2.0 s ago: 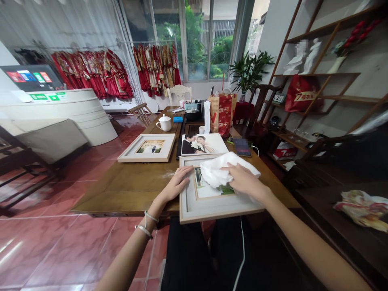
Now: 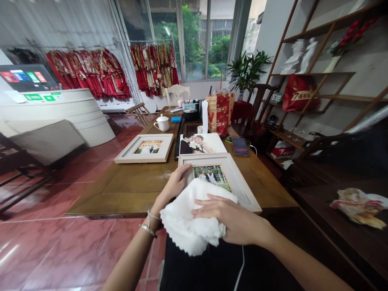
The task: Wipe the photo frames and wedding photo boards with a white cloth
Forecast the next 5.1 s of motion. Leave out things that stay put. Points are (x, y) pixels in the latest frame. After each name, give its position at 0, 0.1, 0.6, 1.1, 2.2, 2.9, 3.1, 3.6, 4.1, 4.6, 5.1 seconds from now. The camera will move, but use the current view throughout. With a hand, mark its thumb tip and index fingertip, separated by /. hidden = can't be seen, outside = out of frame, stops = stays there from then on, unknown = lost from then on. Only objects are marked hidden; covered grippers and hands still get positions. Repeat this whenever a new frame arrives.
white cloth: (194, 215) (203, 210) (228, 191) (240, 195) (238, 172) (218, 176) (215, 151) (195, 157) (226, 162) (239, 182) (220, 179)
right hand: (215, 231)/(192, 224) (224, 224)/(201, 215) (241, 208)/(218, 193) (253, 210)/(231, 198) (242, 187)/(229, 175) (229, 188)/(215, 177) (224, 159)/(217, 152) (200, 166)/(192, 161) (233, 173)/(220, 165) (256, 194)/(240, 181) (233, 192)/(215, 182)

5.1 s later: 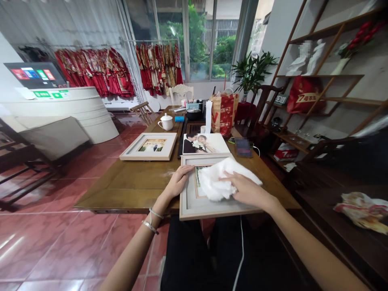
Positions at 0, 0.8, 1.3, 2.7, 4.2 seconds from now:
white cloth: (223, 178) (221, 169) (227, 170) (215, 188) (237, 174)
left hand: (187, 175)/(196, 169) (187, 175)/(194, 166) (186, 175)/(194, 166) (186, 173)/(192, 162) (186, 176)/(197, 165)
right hand: (235, 192)/(218, 181) (215, 180)/(213, 177) (228, 182)/(219, 175) (227, 196)/(212, 192) (235, 184)/(230, 180)

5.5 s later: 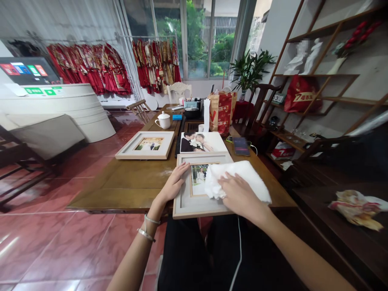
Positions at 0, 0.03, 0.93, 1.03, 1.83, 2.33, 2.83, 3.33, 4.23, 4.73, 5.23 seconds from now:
white cloth: (235, 181) (233, 183) (241, 177) (235, 179) (236, 175) (214, 189) (218, 149) (220, 162) (224, 164) (231, 159) (216, 176)
right hand: (229, 196)/(217, 185) (225, 198)/(214, 185) (235, 189)/(225, 174) (227, 195)/(216, 178) (226, 188)/(220, 174) (228, 207)/(205, 195) (223, 159)/(214, 147) (225, 179)/(207, 167) (232, 180)/(213, 170) (235, 170)/(221, 159) (222, 189)/(204, 183)

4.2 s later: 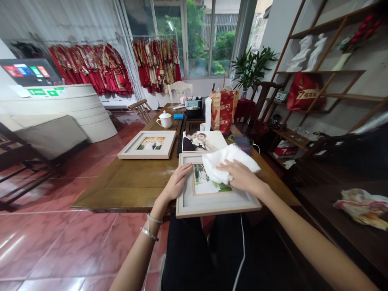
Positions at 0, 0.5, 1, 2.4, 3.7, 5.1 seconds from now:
white cloth: (227, 163) (234, 158) (219, 175) (233, 170) (233, 156) (227, 189)
right hand: (235, 179)/(216, 169) (239, 169)/(224, 158) (225, 189)/(207, 182) (244, 183)/(225, 174) (238, 168)/(225, 160) (243, 201)/(222, 196)

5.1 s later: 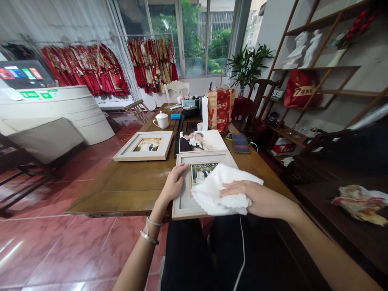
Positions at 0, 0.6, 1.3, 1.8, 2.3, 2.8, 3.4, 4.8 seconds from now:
white cloth: (224, 190) (216, 176) (218, 174) (242, 168) (226, 193) (218, 175) (203, 202) (221, 167)
right hand: (240, 202)/(219, 198) (223, 193)/(206, 184) (225, 191)/(207, 181) (250, 179)/(233, 173) (242, 204)/(221, 201) (212, 191)/(204, 178) (212, 221)/(190, 207) (232, 176)/(219, 165)

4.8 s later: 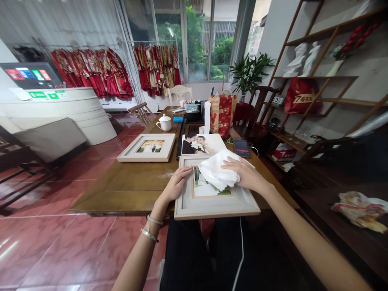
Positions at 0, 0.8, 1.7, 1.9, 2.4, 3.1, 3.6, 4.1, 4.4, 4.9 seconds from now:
white cloth: (222, 170) (227, 196) (223, 189) (219, 161) (210, 199) (205, 199) (200, 156) (222, 160) (230, 159) (226, 195)
right hand: (233, 179)/(220, 168) (245, 200)/(227, 190) (237, 193)/(223, 184) (228, 171)/(217, 160) (221, 200)/(209, 195) (214, 199)/(199, 195) (212, 166)/(204, 156) (224, 171)/(209, 163) (228, 170)/(219, 158) (242, 203)/(221, 196)

